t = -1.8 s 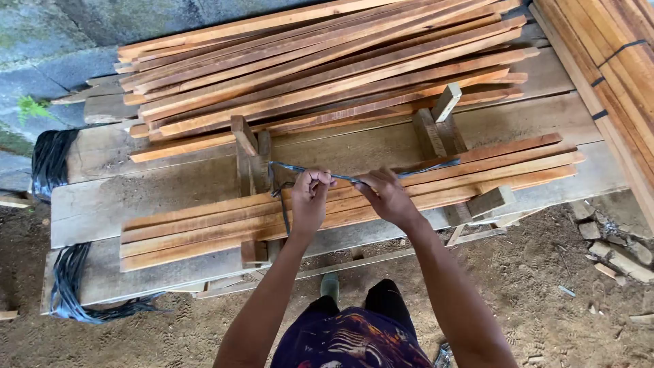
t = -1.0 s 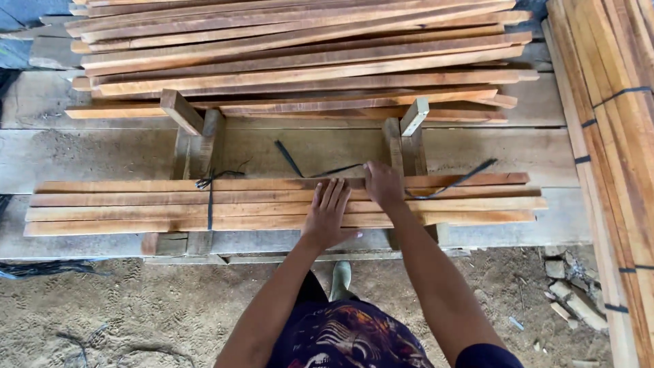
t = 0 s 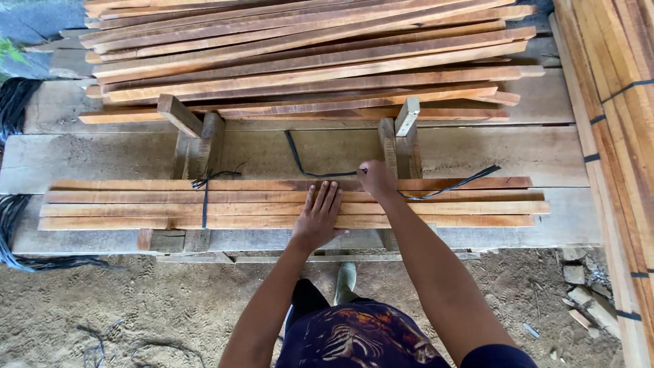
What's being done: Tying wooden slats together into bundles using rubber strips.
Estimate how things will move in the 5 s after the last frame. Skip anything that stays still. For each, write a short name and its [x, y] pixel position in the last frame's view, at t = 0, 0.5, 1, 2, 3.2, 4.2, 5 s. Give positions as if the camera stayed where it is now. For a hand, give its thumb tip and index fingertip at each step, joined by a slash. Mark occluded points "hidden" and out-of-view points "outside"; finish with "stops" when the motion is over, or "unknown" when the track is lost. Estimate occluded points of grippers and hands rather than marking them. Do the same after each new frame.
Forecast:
black rubber strip: [360, 173] [374, 182] [412, 183] [388, 223] [379, 195] [372, 202] [370, 198]
left hand: [344, 233]/[340, 190] [358, 251]/[361, 241] [365, 220]/[352, 224] [382, 268]/[388, 254] [370, 159]/[371, 168] [384, 177]/[367, 172] [375, 173]/[376, 182]
right hand: [361, 169]/[365, 178] [366, 175]/[368, 177] [371, 176]/[374, 177] [394, 261]/[390, 239] [377, 155]/[380, 153] [375, 167]/[379, 176] [389, 172]/[384, 168]

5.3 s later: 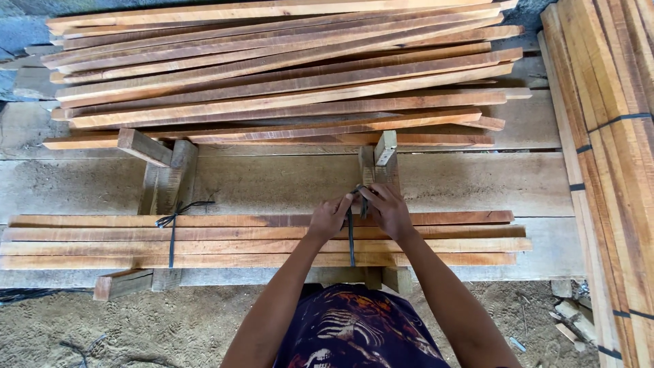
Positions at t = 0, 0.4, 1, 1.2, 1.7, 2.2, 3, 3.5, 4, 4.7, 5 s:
black rubber strip: [350, 227] [356, 219] [361, 219] [360, 219] [356, 217] [352, 221] [354, 220] [353, 220] [357, 222] stops
left hand: [349, 192]/[347, 214] [347, 185]/[348, 172] [368, 196]/[368, 191] [364, 193]/[360, 190] [353, 195]/[352, 189] [350, 193]/[354, 200] [350, 189]/[349, 201] [343, 199]/[337, 216] [335, 202]/[337, 208] [341, 198]/[350, 209] [339, 207]/[348, 217]
right hand: [370, 198]/[357, 188] [366, 199]/[358, 196] [367, 168]/[369, 177] [361, 195]/[359, 184] [359, 188]/[362, 187] [360, 203]/[360, 195] [357, 198]/[358, 194] [357, 192]/[361, 196] [365, 186]/[367, 185] [356, 177]/[352, 185] [357, 177]/[352, 185]

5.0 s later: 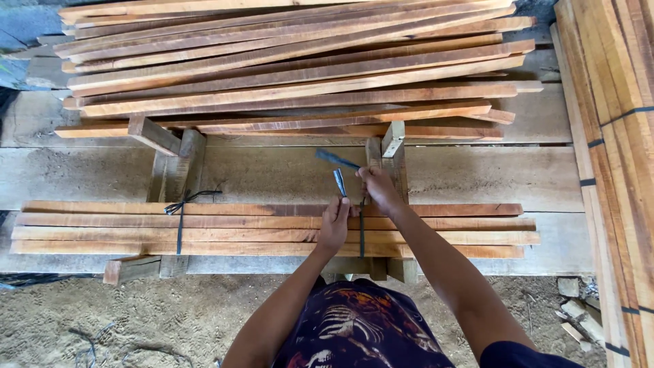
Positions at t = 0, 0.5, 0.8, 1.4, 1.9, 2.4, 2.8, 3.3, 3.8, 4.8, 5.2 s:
left hand: [343, 198]/[352, 208] [343, 192]/[349, 206] [341, 208]/[353, 220] [349, 213]/[355, 221] [340, 188]/[340, 199] [347, 209]/[354, 221] [349, 214]/[354, 223] [345, 196]/[351, 213] [344, 210]/[353, 219] [352, 214]/[355, 228] [345, 210]/[353, 220]
right hand: [362, 169]/[356, 177] [355, 151]/[357, 167] [349, 155]/[351, 172] [330, 176]/[339, 185] [355, 150]/[360, 164] [336, 161]/[342, 175] [335, 177]/[339, 187] [337, 164]/[342, 173] [337, 171]/[343, 183] [348, 162]/[352, 179] [335, 173]/[341, 187]

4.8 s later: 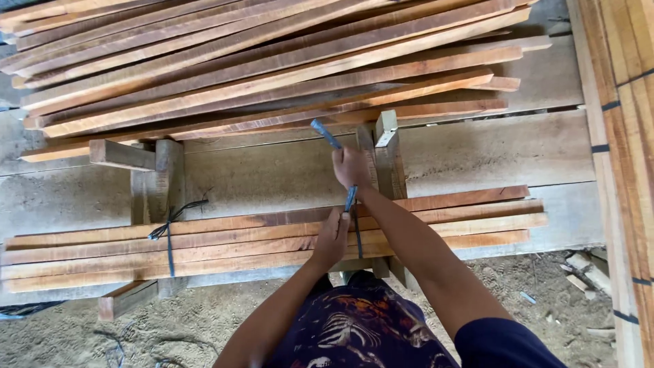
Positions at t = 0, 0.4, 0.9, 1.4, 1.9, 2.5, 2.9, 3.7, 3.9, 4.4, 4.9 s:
left hand: [345, 212]/[349, 225] [337, 207]/[347, 216] [344, 210]/[352, 221] [328, 181]/[334, 201] [320, 181]/[336, 190] [346, 204]/[346, 200] [354, 190]/[352, 204] [362, 204]/[353, 203] [355, 202]/[348, 199] [352, 210]/[340, 196] [352, 209]/[340, 201]
right hand: [337, 151]/[343, 167] [325, 162]/[333, 176] [330, 150]/[338, 165] [369, 203]/[373, 207] [365, 219]/[348, 203] [366, 218]/[350, 205] [375, 221]/[359, 212] [345, 187]/[338, 158] [358, 209]/[355, 193] [356, 209]/[353, 200] [356, 209]/[353, 201]

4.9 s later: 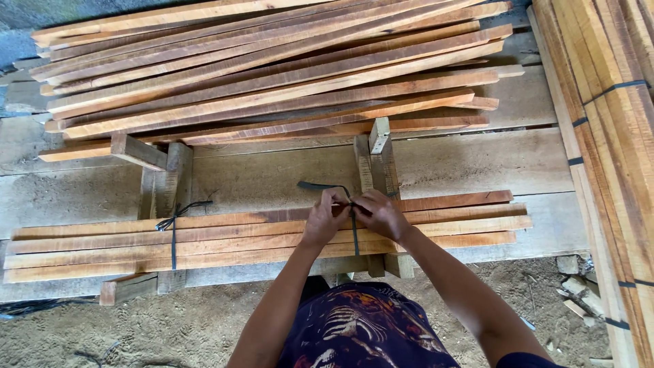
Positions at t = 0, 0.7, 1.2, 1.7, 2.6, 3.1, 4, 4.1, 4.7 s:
left hand: [351, 207]/[339, 199] [345, 200]/[343, 200] [349, 201]/[343, 200] [343, 207]/[340, 212] [342, 205]/[342, 217] [339, 201]/[345, 211] [345, 202]/[344, 216] [343, 203]/[342, 219] [263, 214]/[257, 202]
right hand: [354, 207]/[352, 199] [351, 197]/[357, 199] [348, 194]/[351, 195] [352, 195]/[354, 193] [343, 172]/[357, 187] [349, 177]/[358, 186] [346, 176]/[354, 182] [349, 174]/[356, 181] [333, 191]/[339, 183]

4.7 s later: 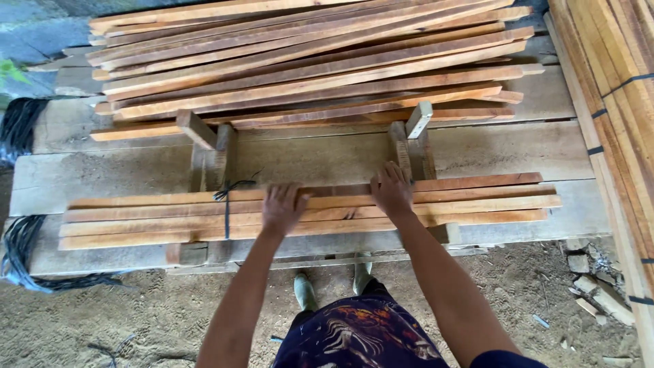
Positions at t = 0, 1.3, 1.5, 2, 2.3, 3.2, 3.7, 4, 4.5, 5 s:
bundle of wooden slats: [310, 211] [294, 201] [294, 191] [295, 188] [294, 186] [299, 186] [302, 186] stops
black rubber strip: hidden [379, 170] [388, 191] [394, 184] [400, 179] [389, 205] [391, 207] [400, 181] stops
left hand: [308, 196]/[301, 185] [236, 219]/[259, 187] [236, 194]/[241, 177] [256, 194]/[248, 165] [282, 192]/[285, 169] [267, 194]/[263, 167] [325, 193]/[319, 167] [324, 193]/[317, 169] [361, 192]/[348, 169] [362, 192]/[347, 169]
right hand: [374, 175]/[379, 168] [394, 208]/[375, 180] [392, 195]/[389, 174] [364, 190]/[372, 163] [323, 194]/[320, 167] [363, 192]/[360, 166] [364, 194]/[368, 170] [451, 189]/[459, 168] [459, 185]/[473, 167] [459, 188]/[477, 171]

